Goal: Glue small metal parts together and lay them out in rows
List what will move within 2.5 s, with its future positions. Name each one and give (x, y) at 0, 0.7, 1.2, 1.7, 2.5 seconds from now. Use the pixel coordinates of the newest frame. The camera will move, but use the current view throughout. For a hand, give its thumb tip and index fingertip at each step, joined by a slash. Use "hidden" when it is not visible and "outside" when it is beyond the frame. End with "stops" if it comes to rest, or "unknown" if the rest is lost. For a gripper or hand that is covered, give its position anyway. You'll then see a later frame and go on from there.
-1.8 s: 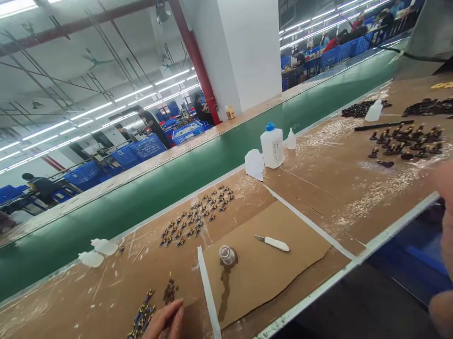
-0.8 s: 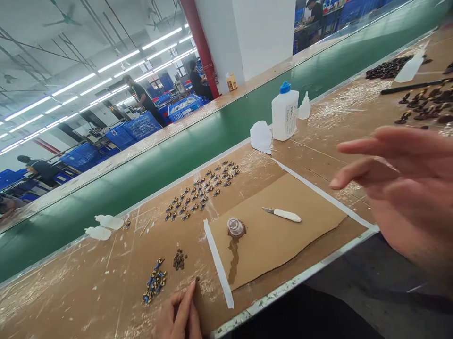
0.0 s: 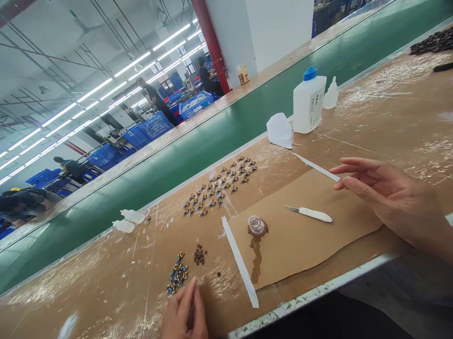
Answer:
small blue and gold metal part: hidden hidden (198, 238) (238, 219) (258, 212)
left hand: (194, 288)/(196, 276) (179, 249)/(182, 248) (195, 241)/(188, 238) (241, 219)/(227, 219) (261, 212)/(252, 217)
right hand: (352, 180)/(342, 163) (341, 183)/(333, 169) (341, 185)/(329, 178) (352, 188)/(338, 179) (358, 188)/(342, 180)

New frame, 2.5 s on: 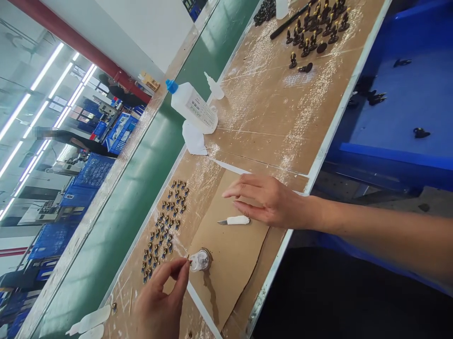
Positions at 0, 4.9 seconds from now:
right hand: (238, 202)/(225, 201) (228, 292)/(210, 296)

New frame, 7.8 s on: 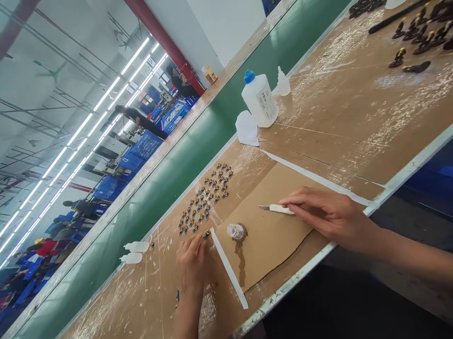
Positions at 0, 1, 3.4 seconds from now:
small blue and gold metal part: hidden (224, 228) (216, 283)
left hand: (203, 241)/(205, 235) (223, 232)/(216, 232) (212, 281)/(211, 288)

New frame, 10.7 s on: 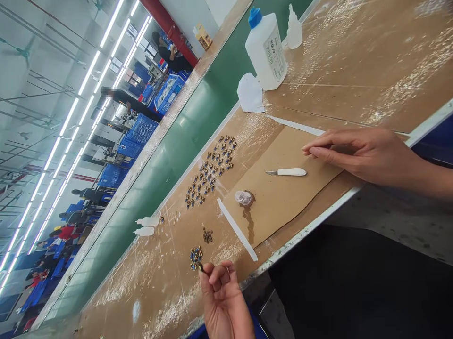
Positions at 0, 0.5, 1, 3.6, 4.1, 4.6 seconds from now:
small blue and gold metal part: (201, 268) (197, 269) (200, 269) (290, 256) (299, 261) hidden
left hand: (198, 274)/(201, 271) (200, 279)/(199, 281) (198, 275)/(197, 278) unknown
right hand: (314, 151)/(308, 155) (317, 150)/(308, 154) (316, 151)/(309, 155) (307, 255)/(298, 254) (311, 260)/(305, 259) (309, 160)/(296, 165)

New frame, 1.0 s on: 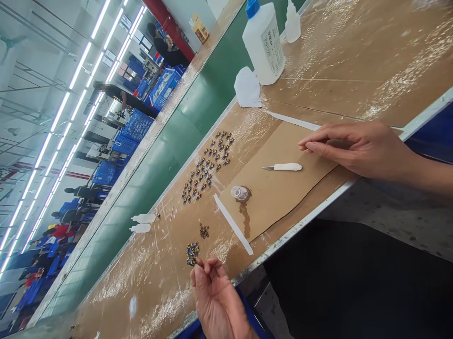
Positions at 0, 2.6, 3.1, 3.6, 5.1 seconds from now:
small blue and gold metal part: (196, 264) (285, 248) (294, 253) hidden hidden
right hand: (312, 145)/(305, 149) (301, 246)/(292, 246) (305, 252)/(299, 251) (305, 153)/(293, 158) (304, 150)/(297, 152)

